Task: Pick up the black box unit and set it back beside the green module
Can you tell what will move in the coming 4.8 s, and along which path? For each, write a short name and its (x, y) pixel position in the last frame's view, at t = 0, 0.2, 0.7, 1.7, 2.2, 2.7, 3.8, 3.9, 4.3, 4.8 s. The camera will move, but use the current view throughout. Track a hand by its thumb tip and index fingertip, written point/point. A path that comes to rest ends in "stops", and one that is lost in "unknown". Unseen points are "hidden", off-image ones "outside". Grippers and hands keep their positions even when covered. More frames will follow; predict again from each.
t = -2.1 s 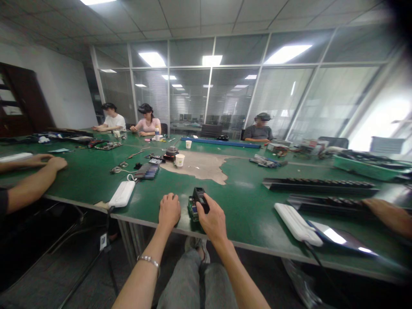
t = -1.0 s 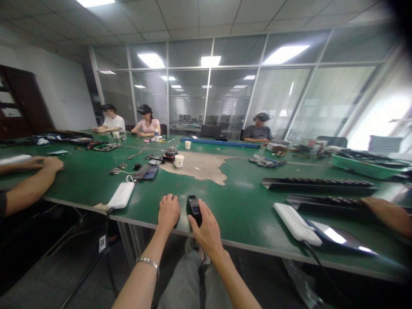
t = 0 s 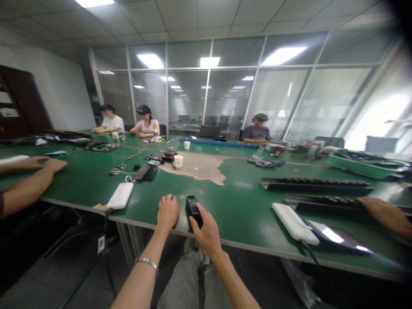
black box housing: (194, 210) (195, 207) (215, 206) (213, 208) (211, 204) (195, 202) (193, 209) (193, 209) (210, 200) (212, 207)
right hand: (194, 218)/(196, 204) (194, 214)/(198, 200) (214, 211)/(220, 200) (211, 213)/(218, 201) (211, 208)/(215, 199) (195, 206)/(197, 195) (193, 216)/(194, 203) (193, 214)/(194, 202) (210, 204)/(212, 194) (213, 212)/(216, 201)

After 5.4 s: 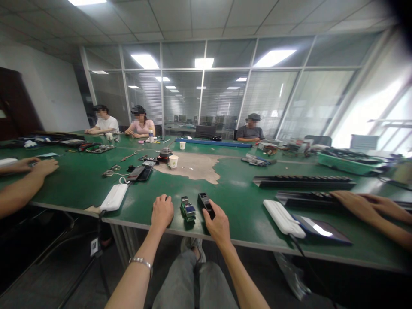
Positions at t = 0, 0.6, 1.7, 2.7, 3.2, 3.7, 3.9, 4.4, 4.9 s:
black box housing: (206, 206) (198, 199) (186, 208) (206, 201) (207, 206) (207, 207) (206, 206) (191, 200) (186, 207)
right hand: (207, 209)/(210, 200) (199, 203)/(202, 194) (184, 213)/(188, 199) (206, 204)/(207, 196) (206, 211)/(210, 199) (206, 209)/(211, 197) (207, 209)/(207, 200) (190, 202)/(191, 194) (186, 211)/(188, 200)

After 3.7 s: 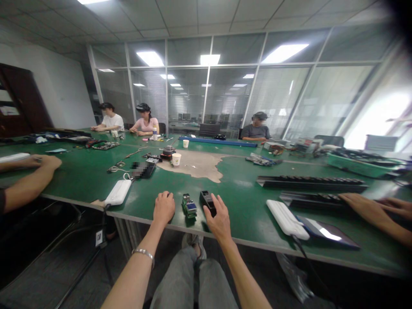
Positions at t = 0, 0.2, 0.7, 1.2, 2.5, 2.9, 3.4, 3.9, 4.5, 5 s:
black box housing: (208, 204) (207, 203) (192, 197) (187, 204) (209, 200) (207, 204) (208, 203) (204, 197) (188, 204) (189, 205)
right hand: (207, 207)/(213, 195) (208, 206)/(209, 198) (191, 199)/(193, 191) (187, 208)/(189, 197) (210, 203)/(210, 195) (207, 207)/(211, 196) (207, 205)/(212, 195) (204, 201)/(205, 192) (187, 208)/(188, 198) (188, 208)/(191, 197)

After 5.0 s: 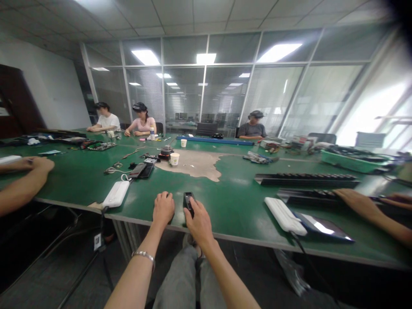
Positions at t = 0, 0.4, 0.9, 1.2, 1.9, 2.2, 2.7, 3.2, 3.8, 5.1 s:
black box housing: (189, 205) (189, 204) (210, 199) (211, 205) (212, 207) (210, 201) (192, 197) (189, 203) (189, 205) (210, 204)
right hand: (187, 209)/(190, 198) (188, 208)/(191, 197) (210, 202)/(212, 193) (210, 209)/(213, 199) (211, 210)/(214, 200) (210, 203)/(213, 195) (189, 199)/(193, 192) (188, 205)/(191, 197) (186, 209)/(192, 198) (209, 208)/(216, 197)

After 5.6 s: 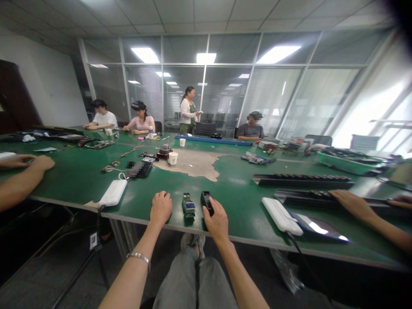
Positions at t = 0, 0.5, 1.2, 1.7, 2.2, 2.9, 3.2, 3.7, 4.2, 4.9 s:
black box housing: (207, 204) (191, 196) (186, 203) (187, 203) (203, 193) (211, 203) stops
right hand: (206, 207)/(210, 198) (188, 198)/(191, 190) (182, 208)/(189, 195) (186, 208)/(188, 198) (203, 196)/(206, 187) (212, 202)/(217, 195) (224, 204)/(219, 197) (223, 203)/(218, 197) (209, 205)/(217, 196) (210, 207)/(217, 196)

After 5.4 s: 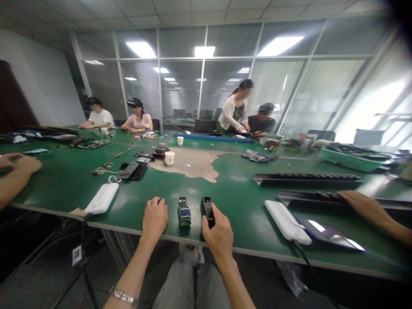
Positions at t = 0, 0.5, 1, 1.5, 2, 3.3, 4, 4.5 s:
black box housing: (208, 212) (184, 203) (181, 210) (181, 210) (196, 198) (206, 211) stops
right hand: (207, 218)/(213, 204) (182, 207)/(189, 194) (179, 217)/(186, 202) (180, 215)/(184, 202) (195, 202)/(199, 190) (205, 216)/(211, 202) (205, 215)/(212, 201) (208, 214)/(214, 202)

